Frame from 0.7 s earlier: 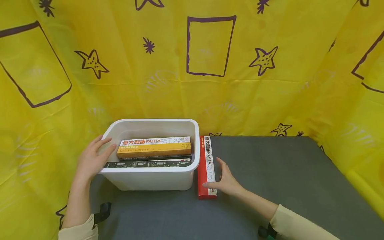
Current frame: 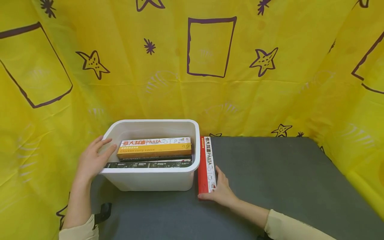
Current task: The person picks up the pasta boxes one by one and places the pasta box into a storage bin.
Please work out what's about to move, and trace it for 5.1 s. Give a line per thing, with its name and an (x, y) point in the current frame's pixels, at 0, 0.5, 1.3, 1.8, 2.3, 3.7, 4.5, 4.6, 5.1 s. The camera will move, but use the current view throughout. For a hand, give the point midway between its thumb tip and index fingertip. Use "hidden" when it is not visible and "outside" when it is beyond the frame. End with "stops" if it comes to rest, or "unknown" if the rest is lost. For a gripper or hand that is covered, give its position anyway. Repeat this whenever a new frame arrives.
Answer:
red and white pasta box: (207, 165) (207, 165) (209, 163) (214, 158) (220, 150) (212, 135) (185, 142) (183, 142) (178, 143)
right hand: (205, 181) (203, 183) (207, 179) (215, 175) (222, 168) (221, 151) (201, 147) (199, 146) (193, 141)

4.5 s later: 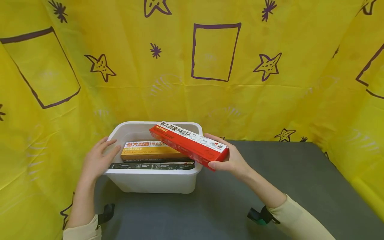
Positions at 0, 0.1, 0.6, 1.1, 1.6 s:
red and white pasta box: (189, 144) (188, 144) (182, 145) (179, 141) hidden
right hand: (204, 149) (203, 148) (197, 143) (192, 137) unknown

